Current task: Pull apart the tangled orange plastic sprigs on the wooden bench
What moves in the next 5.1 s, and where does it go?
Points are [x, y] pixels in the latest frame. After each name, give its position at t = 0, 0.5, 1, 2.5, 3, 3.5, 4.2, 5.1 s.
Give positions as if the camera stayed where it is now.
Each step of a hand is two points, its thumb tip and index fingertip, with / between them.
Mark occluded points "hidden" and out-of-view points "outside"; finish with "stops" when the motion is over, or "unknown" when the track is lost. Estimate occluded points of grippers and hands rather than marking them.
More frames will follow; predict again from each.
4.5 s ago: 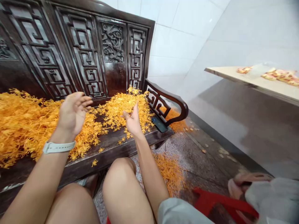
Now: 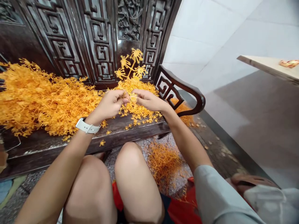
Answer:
orange plastic sprig: [130, 72] [86, 52] [86, 71] [95, 74] [86, 74] [112, 76] [86, 80] [116, 83]
left hand: [126, 100]/[126, 104] [102, 87]/[99, 87] [105, 86]/[102, 88] [105, 97]/[105, 97] [110, 93]/[110, 95] [118, 100]/[119, 103] [109, 97]/[109, 98] [123, 105]/[122, 107]
right hand: [131, 99]/[132, 101] [189, 86]/[187, 97] [157, 78]/[150, 84] unknown

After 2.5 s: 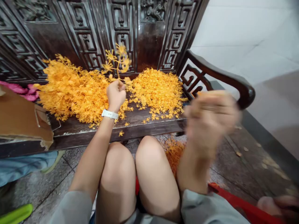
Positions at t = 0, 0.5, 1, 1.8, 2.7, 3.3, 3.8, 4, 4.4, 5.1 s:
orange plastic sprig: [117, 65] [110, 66] [134, 67] [109, 72] [138, 74] [129, 76] [144, 86] [154, 98] [169, 57] [127, 74]
left hand: [126, 90]/[126, 90] [130, 86]/[130, 87] [139, 92]/[140, 96] [129, 90]/[129, 91] [143, 98]/[142, 101] [137, 96]/[136, 99] [146, 101]/[147, 103] [157, 105]/[158, 99] [164, 63]/[155, 83] [128, 72]/[126, 80]

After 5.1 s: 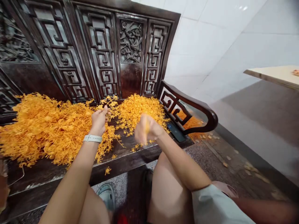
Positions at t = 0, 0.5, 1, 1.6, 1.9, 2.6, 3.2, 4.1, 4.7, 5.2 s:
orange plastic sprig: [109, 106] [121, 118] [124, 131] [111, 110] [117, 111] [121, 120] [123, 126] [131, 127] [129, 125] [125, 125]
left hand: [110, 105]/[109, 111] [123, 112]/[124, 116] [127, 110]/[125, 114] [114, 109]/[112, 110] [120, 114]/[117, 115] unknown
right hand: [143, 125]/[138, 131] [133, 105]/[131, 108] [124, 114]/[126, 115] [127, 113]/[123, 121] [130, 109]/[130, 111] [129, 152]/[128, 158] [132, 109]/[132, 111] [137, 108]/[138, 112] [129, 113]/[130, 119] [126, 116]/[128, 116]

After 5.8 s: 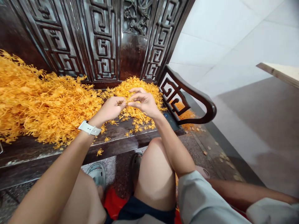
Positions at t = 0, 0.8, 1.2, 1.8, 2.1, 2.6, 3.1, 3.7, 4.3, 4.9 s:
orange plastic sprig: [126, 105] [121, 118] [115, 130] [86, 94] [99, 83] [101, 93] [136, 69] [195, 184] hidden hidden
left hand: [126, 104]/[123, 109] [136, 113]/[129, 117] [138, 116]/[129, 124] [93, 75]/[95, 87] [99, 76]/[101, 84] [94, 76]/[110, 74] [115, 85]/[117, 79] [95, 109]/[95, 105] [78, 117]/[81, 110] [75, 125]/[62, 104]
right hand: [128, 104]/[130, 102] [134, 102]/[137, 98] [138, 94]/[143, 90] [139, 86]/[142, 90] [131, 96]/[132, 95] [113, 111]/[117, 112] [138, 84]/[134, 90] [174, 163]/[177, 168] [95, 130]/[103, 128] [97, 123]/[104, 124]

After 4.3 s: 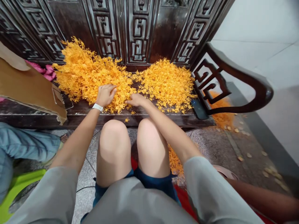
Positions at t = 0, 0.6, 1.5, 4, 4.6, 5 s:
orange plastic sprig: hidden [126, 95] [147, 42] hidden [144, 82] [144, 88]
left hand: [117, 90]/[118, 87] [115, 97]/[107, 80] [111, 93]/[99, 79] unknown
right hand: [127, 104]/[133, 103] [132, 92]/[137, 95] [158, 24]/[161, 39] [178, 80]/[174, 82] [157, 60]/[151, 70] [152, 62]/[150, 72]

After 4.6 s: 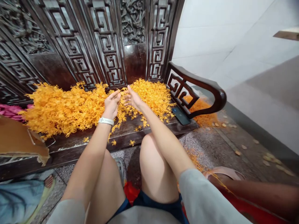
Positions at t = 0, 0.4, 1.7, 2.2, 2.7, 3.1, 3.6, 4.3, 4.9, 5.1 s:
orange plastic sprig: [121, 103] [123, 108] [125, 113] [129, 121] [113, 121] [115, 122] [109, 125] [115, 120] [123, 117] [124, 119]
left hand: [121, 93]/[119, 90] [126, 97]/[123, 93] [122, 93]/[122, 95] [124, 96]/[121, 96] [111, 97]/[111, 97] [118, 95]/[117, 97] [111, 97]/[111, 98] [123, 97]/[115, 86] [122, 97]/[124, 97] [123, 100]/[126, 102]
right hand: [127, 84]/[124, 92] [124, 86]/[125, 93] [121, 86]/[125, 94] [127, 81]/[129, 87] [131, 97]/[134, 100] [132, 89]/[132, 95] [112, 118]/[119, 120] [121, 95]/[122, 96] [123, 90]/[130, 91] [122, 94]/[127, 99]

